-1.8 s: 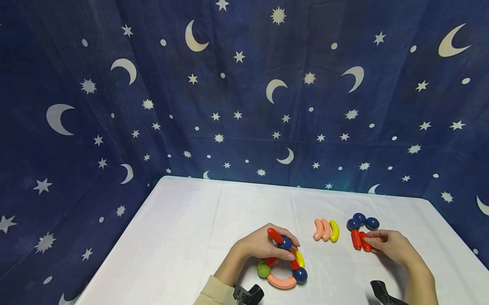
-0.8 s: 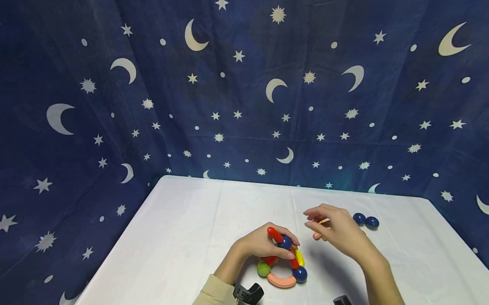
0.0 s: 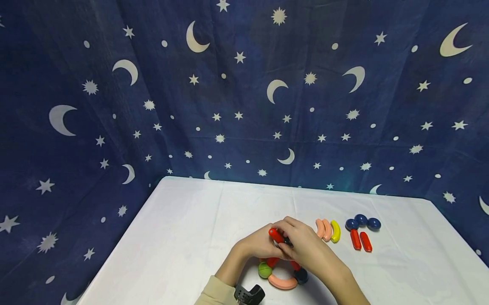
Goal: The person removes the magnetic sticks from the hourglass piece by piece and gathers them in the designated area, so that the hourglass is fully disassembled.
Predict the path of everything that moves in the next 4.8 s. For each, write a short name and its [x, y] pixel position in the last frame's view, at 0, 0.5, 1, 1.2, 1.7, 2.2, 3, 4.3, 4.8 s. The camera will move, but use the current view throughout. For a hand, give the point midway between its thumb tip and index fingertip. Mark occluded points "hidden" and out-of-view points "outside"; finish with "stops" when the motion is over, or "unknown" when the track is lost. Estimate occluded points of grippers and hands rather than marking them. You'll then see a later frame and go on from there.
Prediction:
red magnetic stick: [276, 236] [279, 238] [282, 236] [282, 235] [304, 224] [343, 218] [373, 232] hidden hidden
right hand: [276, 240] [279, 243] [283, 243] [284, 242] [304, 229] [345, 224] [377, 237] unknown

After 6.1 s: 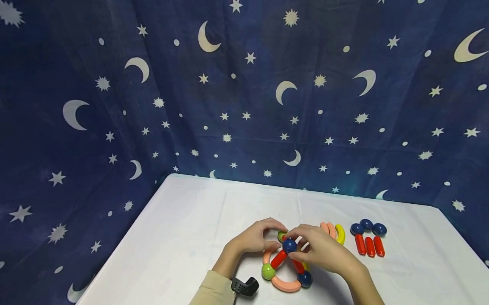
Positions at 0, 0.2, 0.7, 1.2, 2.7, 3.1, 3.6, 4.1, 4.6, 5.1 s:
left hand: [286, 240] [286, 241] [286, 242] [286, 243] [292, 246] stops

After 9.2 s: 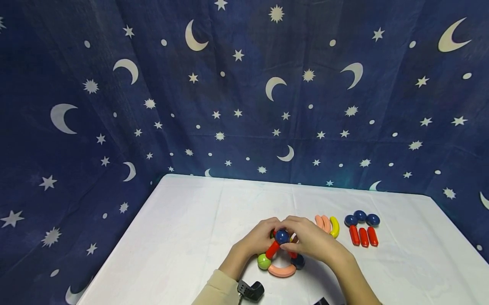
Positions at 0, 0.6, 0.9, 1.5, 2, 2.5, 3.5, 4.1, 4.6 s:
blue magnetic ball: [282, 236] [281, 238] [283, 237] [284, 236] [287, 232] [312, 218] [383, 227] [381, 228] [378, 227]
right hand: [280, 242] [279, 243] [280, 243] [280, 241] [279, 240] [307, 221] [387, 227] stops

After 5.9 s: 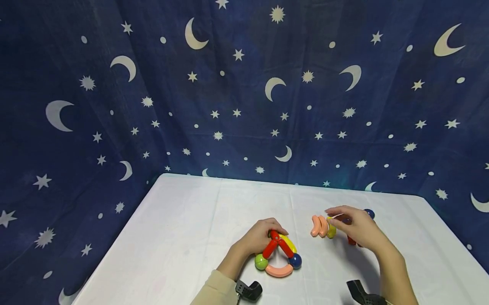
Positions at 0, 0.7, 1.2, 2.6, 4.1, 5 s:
red magnetic stick: [286, 248] [287, 249] [288, 249] [291, 248] [309, 221] [377, 224]
right hand: [329, 220] [287, 256] [290, 257] [296, 261] [304, 229] [377, 223]

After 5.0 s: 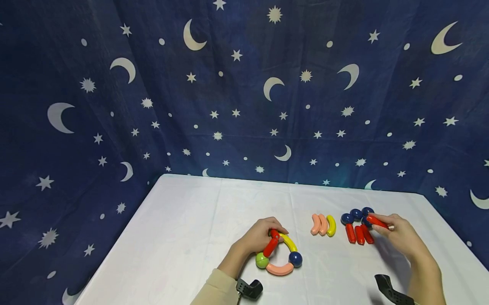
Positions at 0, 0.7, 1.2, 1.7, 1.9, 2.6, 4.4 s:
red magnetic stick: [377, 222] [378, 237] [377, 238] [377, 239] [377, 239] [377, 239] hidden
red magnetic stick: [274, 233] [274, 233] [274, 233] [274, 233] [274, 233] [275, 235] [338, 215]
right hand: [376, 221] [381, 240] unknown

